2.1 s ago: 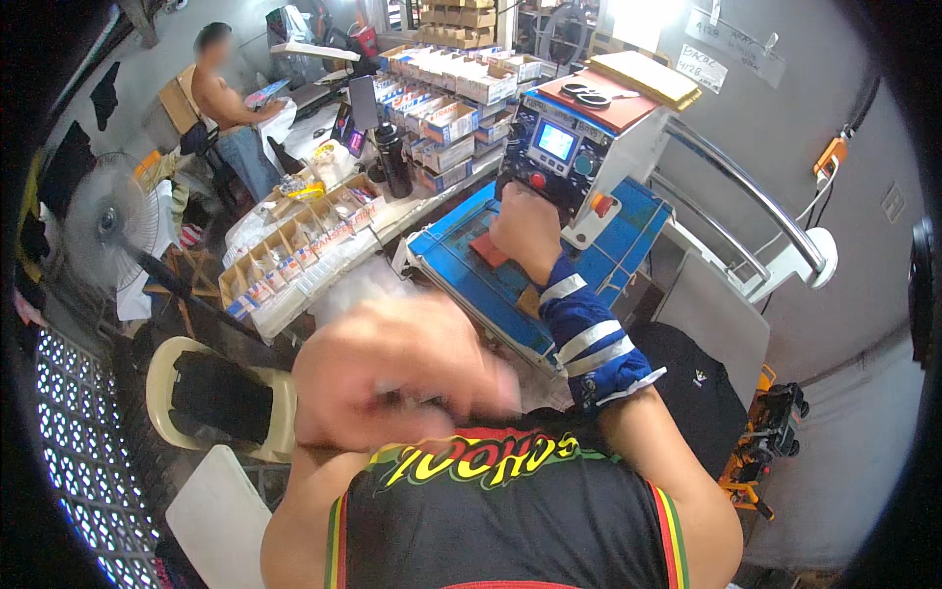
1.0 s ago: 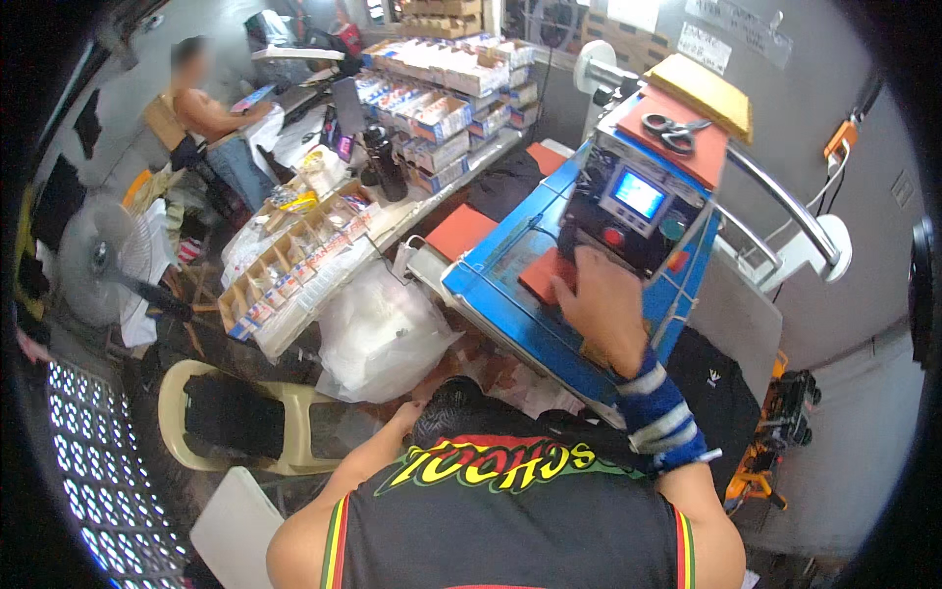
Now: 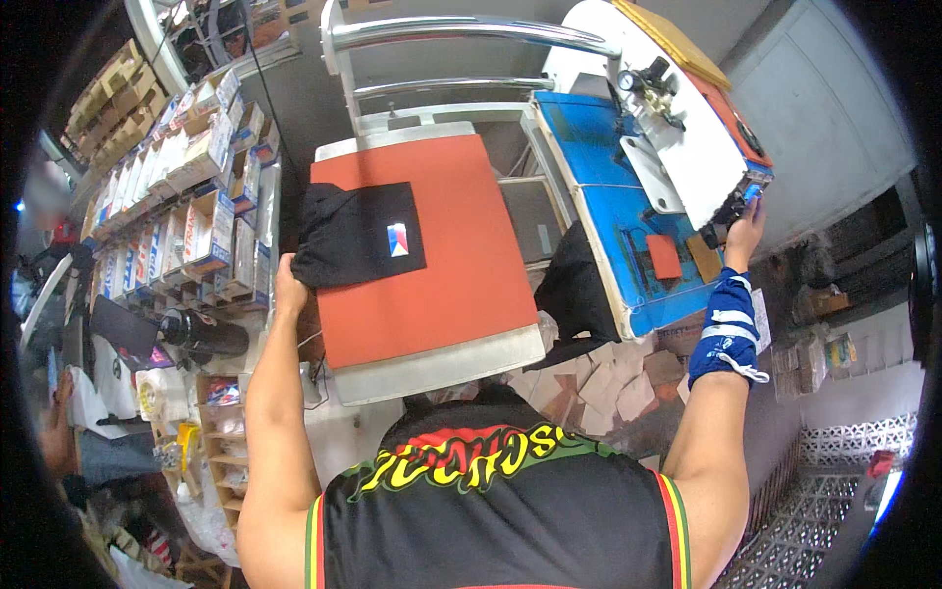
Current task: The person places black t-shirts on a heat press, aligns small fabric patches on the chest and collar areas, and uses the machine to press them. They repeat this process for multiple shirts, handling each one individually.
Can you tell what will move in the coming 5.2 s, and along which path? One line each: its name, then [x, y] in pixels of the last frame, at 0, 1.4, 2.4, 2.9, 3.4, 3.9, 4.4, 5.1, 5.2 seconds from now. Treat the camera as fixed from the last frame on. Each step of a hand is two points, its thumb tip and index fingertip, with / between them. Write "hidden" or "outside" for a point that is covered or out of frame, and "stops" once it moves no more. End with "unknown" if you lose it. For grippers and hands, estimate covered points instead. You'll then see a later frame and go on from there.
black t-shirt with flag patch: [358, 233] outside outside outside outside stops
black t-shirt: outside outside outside outside outside outside outside [474, 520] [479, 525]
left hand: [305, 266]/[299, 255] outside outside outside outside outside outside [451, 557]/[407, 558] [445, 553]/[425, 546]
right hand: [752, 200]/[754, 197] [432, 570]/[417, 568] outside unknown

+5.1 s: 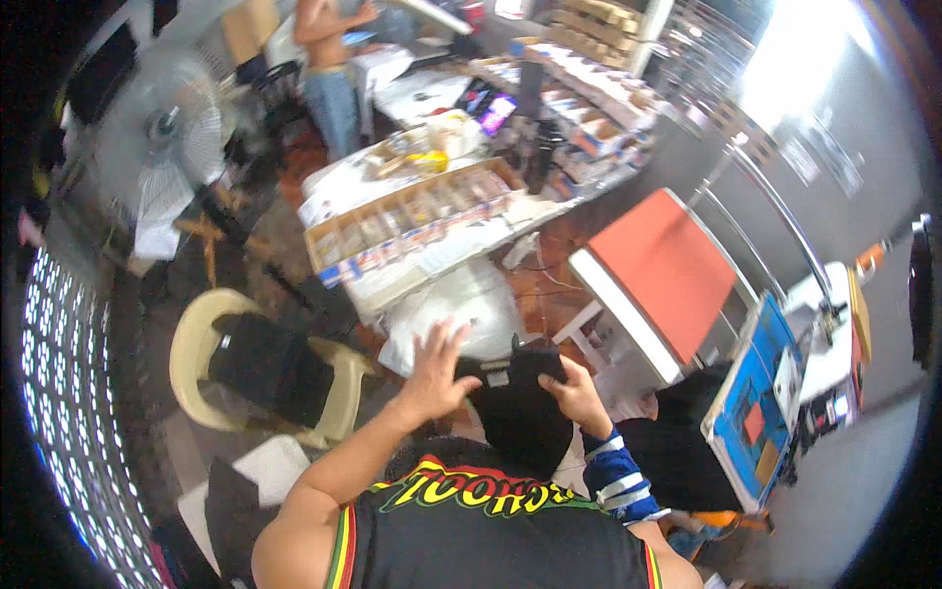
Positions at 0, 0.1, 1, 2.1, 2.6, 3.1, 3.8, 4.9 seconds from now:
black t-shirt: [515, 401] [526, 398] [546, 486] [618, 365] [616, 321] [667, 266] [637, 293] [624, 298]
left hand: [479, 386]/[474, 338] [492, 373]/[499, 348] [545, 475]/[546, 454] [600, 331]/[600, 322] [542, 221]/[543, 220] [636, 188]/[642, 174] [579, 213]/[575, 223] [631, 242]/[639, 231]
right hand: [541, 379]/[537, 364] [560, 394]/[558, 375] [579, 497]/[574, 508] [656, 394]/[669, 383] [700, 422]/[701, 414] [749, 305]/[759, 303] [714, 377]/[703, 376] [682, 292]/[700, 294]

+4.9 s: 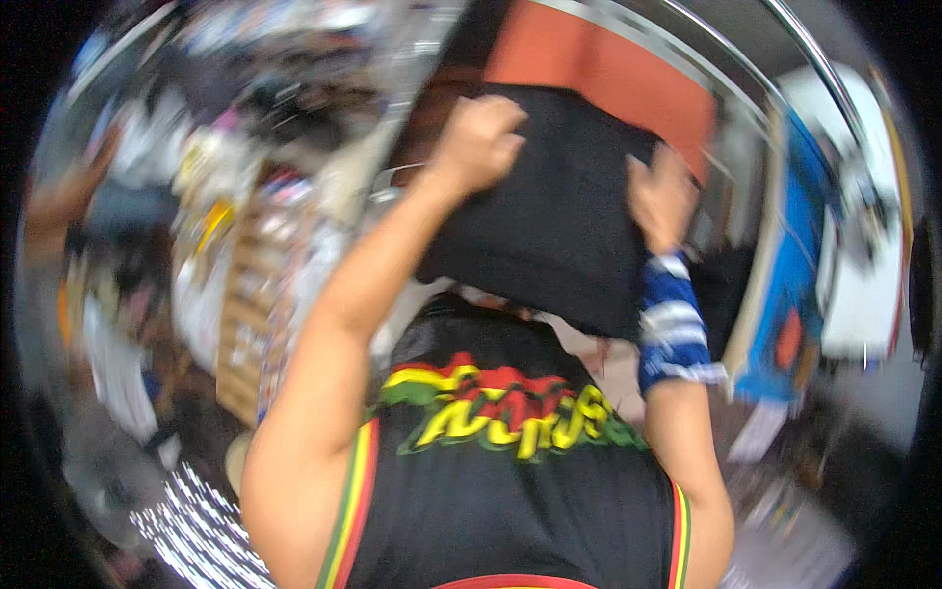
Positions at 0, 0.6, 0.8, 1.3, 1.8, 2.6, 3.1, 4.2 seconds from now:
small square logo patch: hidden hidden hidden hidden hidden hidden [573, 234] [599, 179]
left hand: [515, 143]/[520, 116] [296, 225]/[300, 233] [266, 203]/[253, 204] [261, 198]/[250, 190] [252, 197]/[253, 197] [265, 212]/[249, 204] [572, 232]/[570, 227] [512, 100]/[515, 94]
right hand: [635, 164]/[664, 152] [647, 158]/[673, 144] [647, 161]/[673, 146] [645, 163]/[671, 149] [645, 164]/[671, 149] [663, 193]/[667, 182] [590, 232]/[586, 238] [612, 181]/[609, 190]

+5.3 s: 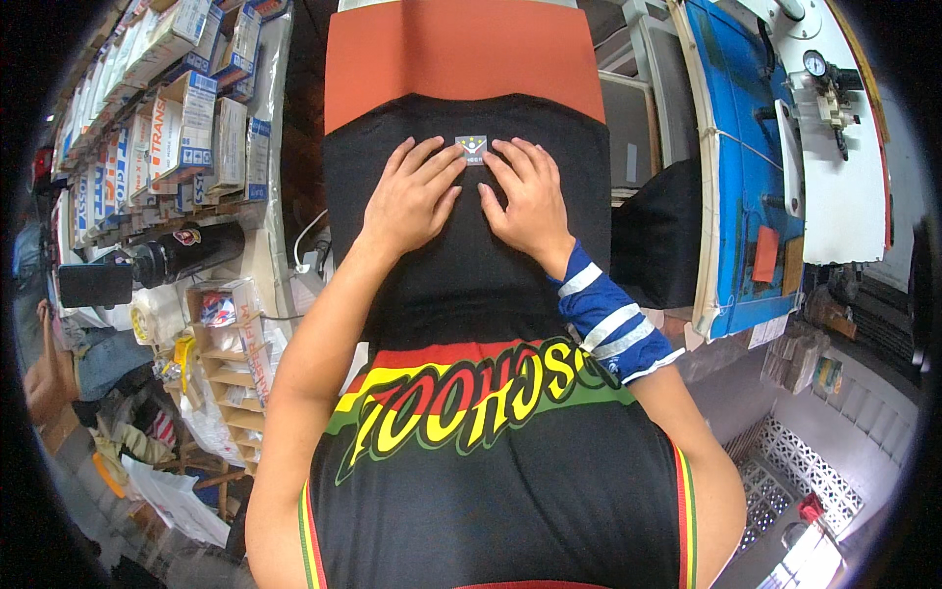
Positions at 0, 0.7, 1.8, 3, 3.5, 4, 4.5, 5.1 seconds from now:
blue and white heat press head: [787, 162] [787, 162] [787, 162] [695, 158] [548, 166] [496, 117] stops
black t-shirt: [658, 236] [658, 236] [658, 236] [658, 236] [658, 236] [658, 236] [728, 243] [696, 224]
small square logo patch: [471, 150] [472, 150] [474, 152] [473, 180] hidden hidden hidden hidden
small red square pad: hidden hidden hidden hidden hidden hidden [712, 168] [628, 213]
left hand: [454, 190]/[463, 159] [454, 192]/[464, 160] [439, 147]/[456, 135] [386, 362]/[386, 360] [390, 318]/[391, 312] [620, 387]/[633, 365] [702, 154]/[701, 142] [628, 235]/[600, 209]
right hand: [485, 188]/[489, 155] [487, 190]/[489, 159] [515, 150]/[516, 140] [714, 258]/[785, 259] [502, 282]/[680, 235] [724, 253]/[728, 250] [746, 262]/[762, 260] [745, 263]/[744, 255]

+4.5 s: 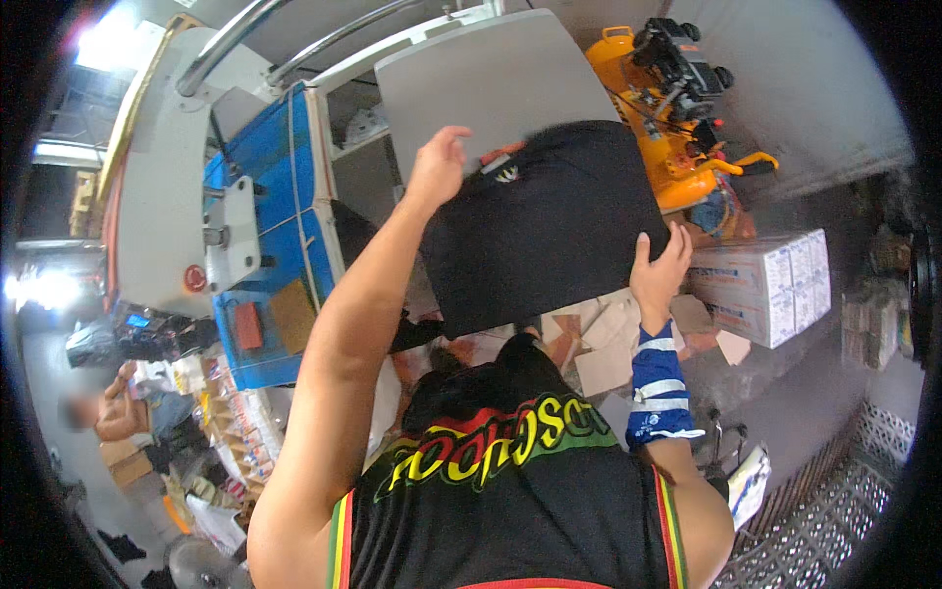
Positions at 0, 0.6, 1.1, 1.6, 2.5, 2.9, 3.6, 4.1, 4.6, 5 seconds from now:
black t-shirt: [542, 228] [546, 217] [546, 233] [562, 331] outside [643, 579] [632, 565] [632, 565] [632, 565] hidden
small red square pad: [500, 152] [300, 265] [289, 314] stops
left hand: [465, 149]/[467, 135] [277, 287]/[270, 277] [493, 324]/[468, 308] [520, 447]/[518, 412] unknown
right hand: [645, 237]/[676, 222] [667, 238]/[679, 228] [678, 287]/[678, 284] [722, 211]/[671, 150] outside outside [544, 509]/[532, 506] [546, 396]/[544, 387] [348, 406]/[345, 401] [213, 356]/[193, 351]

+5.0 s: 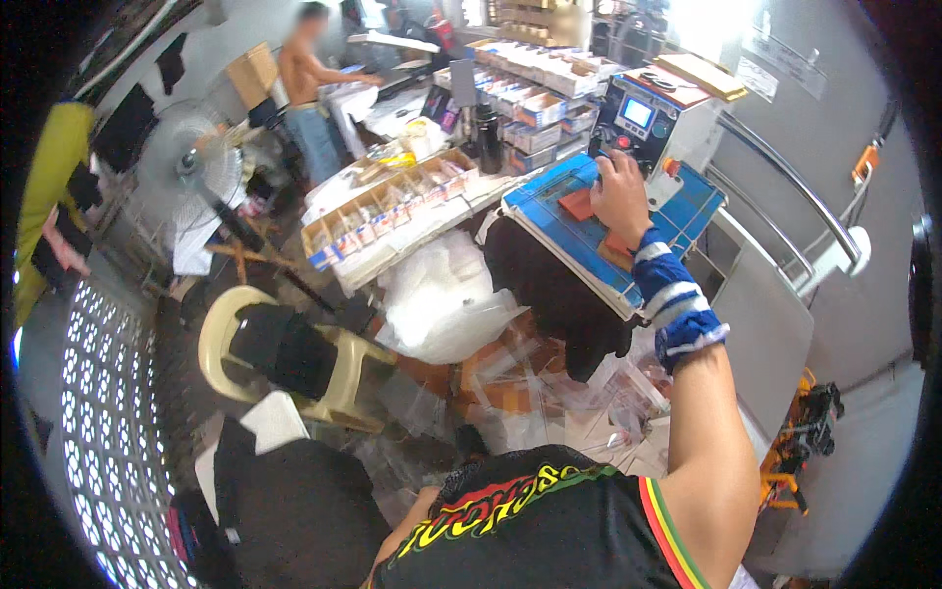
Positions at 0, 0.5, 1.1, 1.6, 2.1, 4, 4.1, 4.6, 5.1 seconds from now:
blue and white heat press head: [636, 184] [631, 173] [632, 174] [634, 181] [642, 188] [786, 283] stops
black t-shirt: [552, 294] [552, 294] [552, 294] [552, 294] [552, 294] [602, 331] [634, 371] [530, 314] [607, 207]
left hand: [437, 485]/[436, 484] [390, 456]/[393, 454] [639, 270]/[647, 254] [668, 305]/[682, 294] [438, 340]/[433, 325] [631, 305]/[657, 307] [619, 320]/[640, 329] [466, 215]/[475, 213] [534, 117]/[534, 112]
right hand: [601, 180]/[602, 160] [604, 170]/[612, 165] [595, 169]/[596, 167] [590, 167]/[590, 166] [613, 183]/[618, 182] [618, 202]/[650, 206] [671, 230]/[707, 251] [623, 422]/[628, 416] [748, 226]/[754, 231]

